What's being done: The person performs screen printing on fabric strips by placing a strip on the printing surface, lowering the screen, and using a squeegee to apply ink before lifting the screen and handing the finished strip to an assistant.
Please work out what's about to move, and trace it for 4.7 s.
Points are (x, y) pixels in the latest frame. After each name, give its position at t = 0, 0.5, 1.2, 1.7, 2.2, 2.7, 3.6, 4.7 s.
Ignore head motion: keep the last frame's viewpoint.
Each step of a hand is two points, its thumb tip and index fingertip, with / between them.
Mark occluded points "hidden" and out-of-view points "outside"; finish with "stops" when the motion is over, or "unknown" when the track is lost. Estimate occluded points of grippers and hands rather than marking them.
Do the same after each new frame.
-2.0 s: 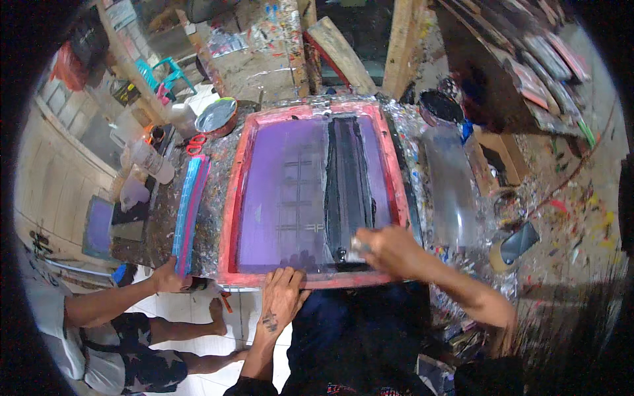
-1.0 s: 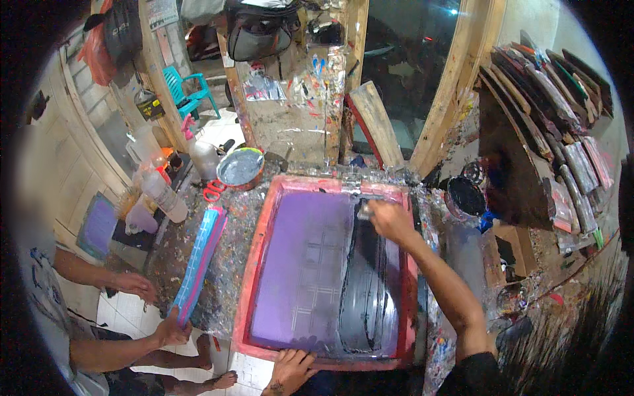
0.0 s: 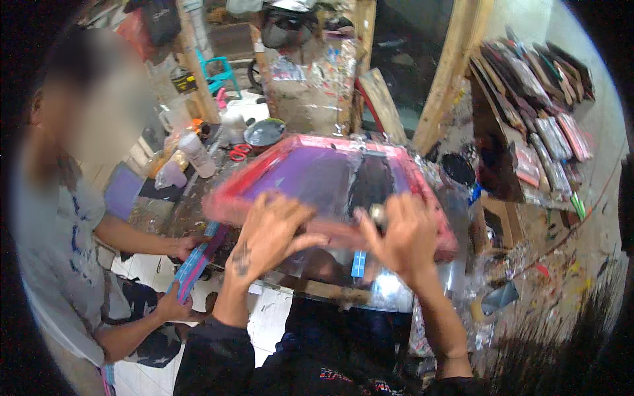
red-framed purple printing screen: (329, 188) (332, 113) (349, 75) (339, 85) (350, 88) (348, 83) (347, 80) (354, 80)
small squeegee: (376, 214) (393, 86) hidden hidden hidden hidden hidden hidden
clear plastic sheet: (454, 218) (454, 218) (454, 218) (378, 229) (374, 235) (375, 237) (376, 240) (376, 243)
blue fabric strip: (359, 264) (359, 264) (278, 226) (252, 228) stops
left hand: (310, 233)/(304, 214) (371, 142)/(383, 147) (246, 240)/(246, 238) (330, 269)/(328, 258) (339, 271)/(346, 251) (336, 274)/(352, 251) (336, 277)/(352, 252) (340, 280)/(353, 253)
right hand: (360, 217)/(384, 215) (381, 82)/(409, 91) (412, 25)/(418, 25) (403, 34)/(397, 29) (387, 18)/(378, 12) (389, 23)/(383, 20) (395, 24)/(382, 20) (394, 23)/(388, 20)

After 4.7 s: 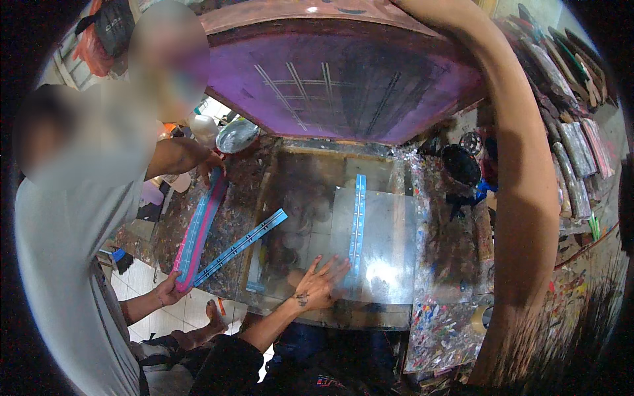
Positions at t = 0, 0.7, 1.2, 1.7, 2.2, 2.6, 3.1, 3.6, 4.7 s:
red-framed purple printing screen: (332, 81) (320, 86) (298, 133) (319, 242) (313, 233) (313, 232) (317, 232) (327, 232) (354, 111)
small squeegee: hidden hidden (410, 87) (350, 299) (351, 167) (350, 167) (355, 155) (336, 307) hidden
clear plastic sheet: (373, 246) (454, 230) stops
left hand: (335, 297)/(347, 269) (327, 286)/(326, 265) (328, 232)/(308, 195) (296, 324)/(292, 311) (300, 329)/(296, 316) (302, 329)/(298, 316) (301, 330)/(299, 317) (291, 325)/(288, 311) (323, 139)/(350, 140)
right hand: (382, 0)/outside outside (385, 96)/(414, 88) (354, 308)/(354, 294) (356, 178)/(358, 170) (356, 177)/(355, 164) (364, 164)/(359, 151) (339, 309)/(337, 300) (326, 54)/(344, 58)

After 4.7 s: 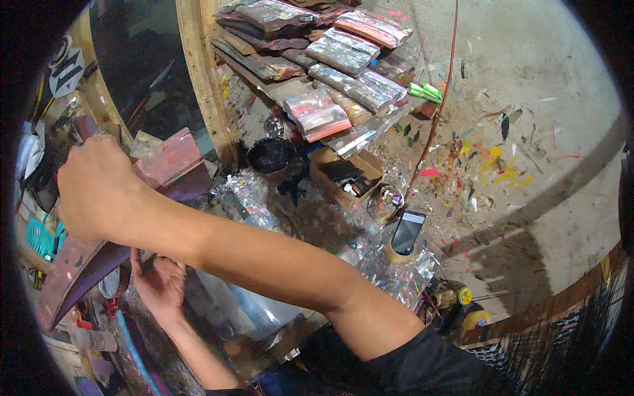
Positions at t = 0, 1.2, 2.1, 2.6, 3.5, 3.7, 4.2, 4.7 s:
red-framed purple printing screen: (119, 223) (108, 225) (107, 207) (117, 177) (120, 178) (99, 209) (107, 209) (102, 212)
clear plastic sheet: (253, 302) (248, 285) (220, 324) stops
blue fabric strip: (253, 309) (253, 309) (231, 280) (176, 314) (135, 395) stops
pink fabric strip: hidden hidden hidden (150, 387) outside (115, 384) (160, 315) (187, 311)
left hand: (133, 248)/(148, 232) (257, 308)/(233, 302) (265, 328)/(263, 320) (143, 322)/(140, 318) outside (106, 379)/(113, 378) (160, 362)/(167, 361) (229, 339)/(215, 322)
right hand: (76, 207)/(89, 193) (84, 138)/(90, 131) (93, 116)/(87, 119) (119, 86)/(123, 80) (119, 83)/(114, 84) (86, 120)/(88, 119) (85, 132)/(99, 115) (88, 131)/(89, 126)

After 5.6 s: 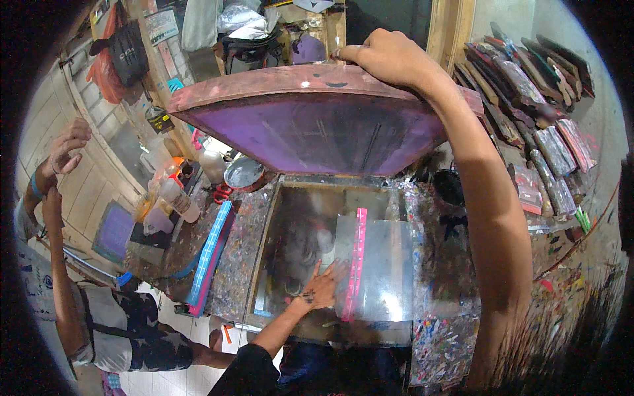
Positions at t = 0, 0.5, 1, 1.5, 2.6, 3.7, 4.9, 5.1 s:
red-framed purple printing screen: (325, 124) (327, 122) (322, 123) (325, 124) (327, 128) (325, 125) (340, 255) (315, 256)
clear plastic sheet: (374, 269) (373, 267) (372, 265) (375, 268) (413, 264) stops
ink-covered scoop stick: hidden hidden hidden hidden hidden hidden (480, 204) (452, 187)
right hand: (356, 54)/(340, 50) (356, 50)/(337, 46) (347, 55)/(343, 53) (351, 55)/(351, 53) (346, 42)/(336, 39) (348, 52)/(354, 50) (483, 201)/(487, 201) (455, 197)/(458, 193)

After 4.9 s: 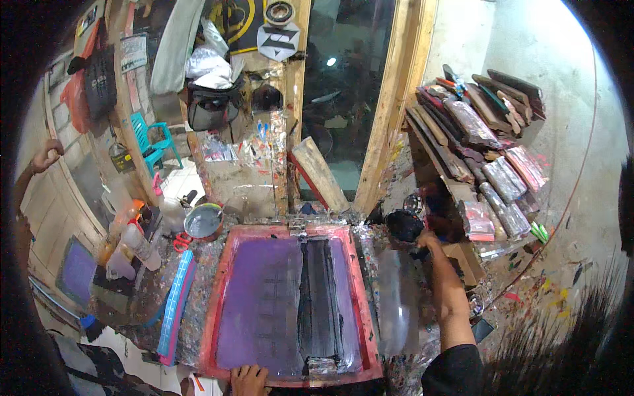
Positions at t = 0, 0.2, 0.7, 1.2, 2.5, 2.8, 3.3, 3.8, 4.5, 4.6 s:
red-framed purple printing screen: (289, 302) (265, 305) (277, 304) (269, 308) stops
small squeegee: (321, 365) (321, 365) (321, 365) (321, 365) (299, 370) (300, 270) (308, 270) (311, 345) (293, 234) (295, 238)
ink-covered scoop stick: (418, 236) (389, 225) (398, 232) (389, 225) hidden hidden hidden hidden hidden hidden
left hand: (268, 380)/(262, 368) (258, 387)/(251, 375) (268, 386)/(261, 374) (269, 391)/(260, 379) (269, 390)/(263, 377) (272, 389)/(265, 377) (269, 390)/(262, 380) (269, 387)/(261, 375) (268, 391)/(262, 380) (269, 393)/(263, 382)
right hand: (420, 232)/(424, 232) (392, 233)/(395, 230) (399, 232)/(397, 233) (391, 226)/(391, 228) (315, 375)/(311, 363) (312, 270)/(309, 264) (311, 270)/(309, 260) (326, 343)/(321, 338) (305, 238)/(301, 230) (308, 245)/(304, 237)

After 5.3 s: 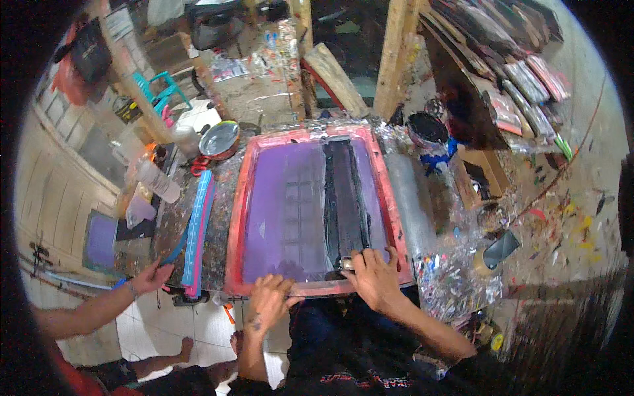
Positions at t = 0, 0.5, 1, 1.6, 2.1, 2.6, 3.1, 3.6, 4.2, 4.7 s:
red-framed purple printing screen: (312, 208) (299, 102) (306, 68) (299, 65) (317, 61) (307, 60) (298, 63) (316, 63) (315, 59) (301, 68)
small squeegee: (349, 263) (349, 49) hidden hidden hidden hidden hidden hidden hidden hidden
clear plastic sheet: (408, 203) (385, 211) stops
pink fabric strip: hidden (349, 201) (353, 203) (301, 230) (176, 227) (164, 244) stops
pair of blue fabric strips: hidden hidden hidden hidden hidden (204, 220) (252, 237) (283, 262) (281, 261) (281, 250)
left hand: (301, 298)/(292, 283) (409, 270)/(397, 244) (347, 281)/(348, 272) (255, 250)/(253, 242) (136, 261)/(135, 256) (212, 245)/(203, 235) (270, 271)/(266, 263) (283, 269)/(279, 250) (283, 272)/(282, 251) (282, 260)/(275, 242)
right hand: (347, 274)/(356, 258) (345, 65)/(357, 53) outside outside outside/(379, 2) outside outside outside outside outside

